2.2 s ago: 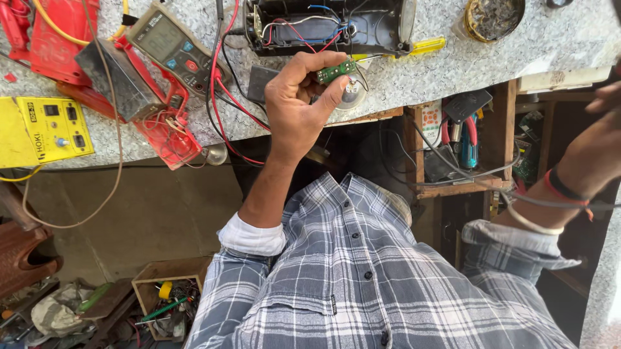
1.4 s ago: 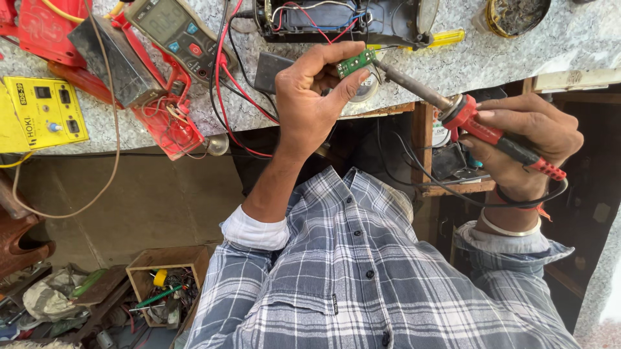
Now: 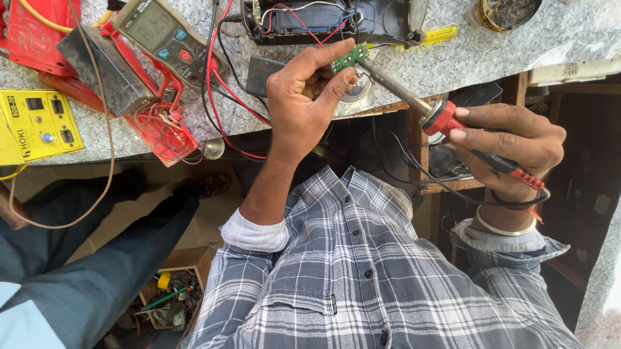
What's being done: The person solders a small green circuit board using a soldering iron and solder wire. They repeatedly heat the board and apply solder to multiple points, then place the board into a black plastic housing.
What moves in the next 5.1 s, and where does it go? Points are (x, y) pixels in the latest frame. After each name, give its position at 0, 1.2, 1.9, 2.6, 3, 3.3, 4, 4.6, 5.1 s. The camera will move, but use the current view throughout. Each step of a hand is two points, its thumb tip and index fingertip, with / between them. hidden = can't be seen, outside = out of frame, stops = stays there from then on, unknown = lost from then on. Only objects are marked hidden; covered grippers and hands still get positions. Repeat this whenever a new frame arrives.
red and black soldering iron: (449, 120) (454, 119) (451, 122) (448, 113) (449, 114) (460, 118) (587, 80) (556, 60) (460, 115)
right hand: (447, 143)/(460, 133) (448, 143)/(465, 130) (450, 145)/(465, 133) (441, 137)/(458, 121) (439, 138)/(457, 121) (454, 145)/(472, 124) (581, 97)/(612, 88) (547, 92)/(568, 65) (456, 140)/(477, 118)

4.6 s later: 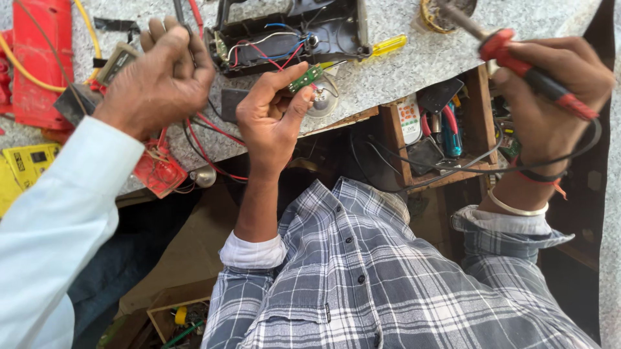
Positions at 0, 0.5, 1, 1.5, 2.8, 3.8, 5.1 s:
small green circuit board: (305, 79) (308, 76) (308, 77) (307, 77) (309, 77) (310, 74) (321, 71)
red and black soldering iron: (504, 50) (422, 114) (403, 118) (401, 119) (406, 117) (396, 126) (399, 126)
right hand: (502, 81)/(514, 54) (422, 138)/(437, 114) (408, 140)/(415, 128) (408, 144)/(415, 126) (405, 144)/(420, 121) (395, 149)/(405, 136) (399, 153)/(407, 141)

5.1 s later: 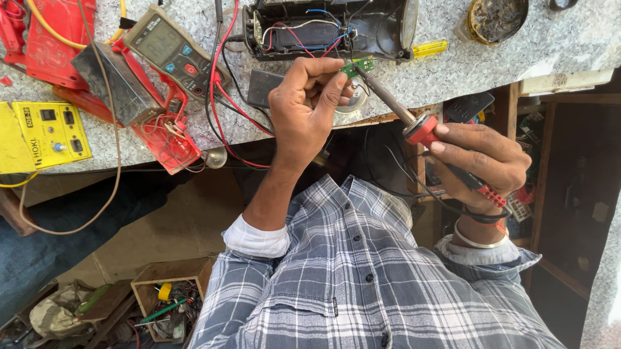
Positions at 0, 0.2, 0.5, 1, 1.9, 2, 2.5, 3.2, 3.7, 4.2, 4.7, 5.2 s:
small green circuit board: (356, 67) (355, 65) (356, 65) (357, 66) (358, 64) (358, 64) (358, 63) (358, 64) (342, 74) (341, 80) (348, 83) (352, 89)
red and black soldering iron: (427, 133) (427, 136) (428, 135) (430, 139) (430, 134) (426, 136) (426, 135) (432, 136) (477, 126) (478, 124) (454, 134) (438, 137)
left hand: (344, 75)/(341, 65) (340, 76)/(338, 67) (341, 77)/(338, 68) (341, 79)/(339, 70) (343, 77)/(340, 61) (344, 78)/(340, 61) (343, 77)/(341, 60) (343, 77)/(339, 59) (331, 74)/(330, 57) (336, 79)/(324, 51) (345, 81)/(333, 49) (348, 88)/(341, 41)
right hand: (422, 161)/(434, 150) (423, 160)/(435, 149) (422, 161)/(435, 153) (431, 161)/(443, 152) (425, 160)/(439, 148) (425, 159)/(436, 147) (425, 160)/(437, 145) (428, 162)/(444, 150) (466, 151)/(493, 134) (468, 149)/(496, 130) (449, 158)/(469, 145) (438, 162)/(451, 148)

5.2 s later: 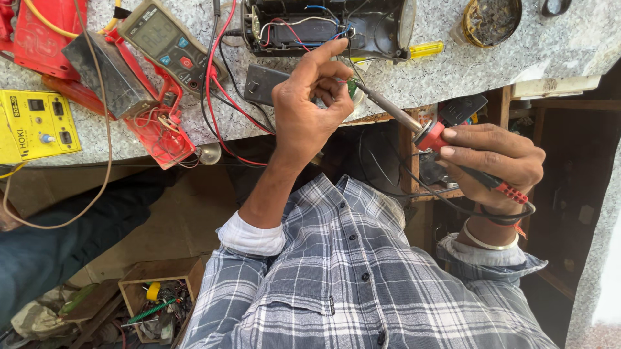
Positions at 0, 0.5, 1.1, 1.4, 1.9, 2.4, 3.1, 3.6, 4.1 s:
small green circuit board: (351, 88) (352, 89) (352, 91) (352, 90) (338, 84) (281, 83) (238, 93) (248, 132) (212, 127)
red and black soldering iron: (436, 138) (430, 136) (430, 138) (430, 137) (595, 61) outside outside stops
left hand: (347, 87)/(342, 39) (347, 86)/(337, 33) (348, 87)/(337, 34) (348, 89)/(337, 34) (335, 82)/(314, 32) (271, 79)/(251, 51) (207, 69)/(237, 67) (221, 119)/(260, 121) (182, 122)/(216, 114)
right hand: (435, 162)/(448, 149) (432, 158)/(441, 148) (433, 159)/(441, 146) (435, 159)/(443, 146) (569, 84)/(606, 69) outside (491, 8)/outside outside (321, 16)/(317, 8)

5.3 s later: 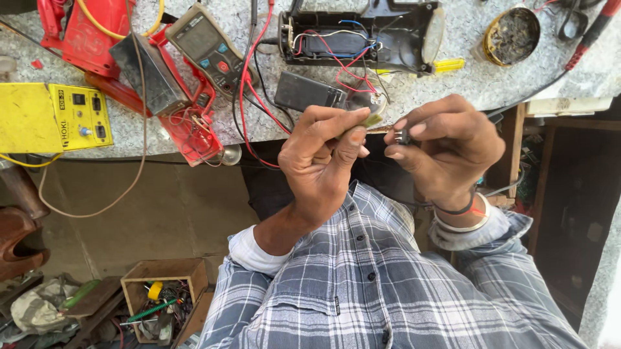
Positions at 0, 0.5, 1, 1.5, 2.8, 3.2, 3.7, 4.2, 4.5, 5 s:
small green circuit board: (367, 121) (392, 136) (390, 136) (387, 130) (392, 122) (395, 122) (402, 108) (410, 109) (399, 123) (397, 137)
small black component with metal pins: (403, 137) (407, 140) (399, 140) (394, 134) (398, 122) (400, 122) (404, 110) hidden hidden hidden
left hand: (360, 133)/(361, 112) (388, 150)/(381, 132) (384, 147)/(378, 136) (387, 146)/(380, 134) (393, 141)/(386, 119) (396, 141)/(391, 119) (394, 127)/(397, 107) (402, 130)/(403, 106) (393, 125)/(391, 110) (392, 131)/(385, 132)
right hand: (390, 147)/(419, 129) (386, 148)/(420, 135) (379, 154)/(413, 136) (377, 151)/(409, 129) (397, 120)/(413, 108) (397, 120)/(414, 106) (397, 114)/(416, 101) (411, 116)/(414, 97) (402, 125)/(405, 112) (404, 133)/(403, 119)

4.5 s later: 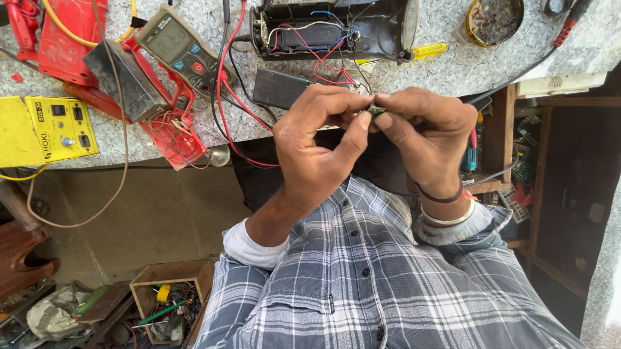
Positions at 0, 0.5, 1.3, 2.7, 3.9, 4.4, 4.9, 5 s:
small green circuit board: (375, 113) (374, 128) (370, 118) (308, 73) (300, 71) (301, 72) (305, 70) (306, 70)
red and black soldering iron: (578, 12) (578, 12) (578, 12) (596, 31) (584, 54) (541, 109) (494, 91) (474, 92)
left hand: (367, 115)/(363, 100) (368, 121)/(361, 123) (365, 123)/(357, 107) (319, 70)/(318, 57) (314, 70)/(308, 60) (312, 69)/(307, 60) (315, 66)/(313, 58) (318, 67)/(315, 61)
right hand: (380, 115)/(382, 101) (382, 123)/(380, 108) (377, 116)/(380, 105) (603, 35)/(613, 18) (593, 79)/(601, 61) (562, 129)/(558, 104) (535, 101)/(513, 84) (501, 108)/(502, 86)

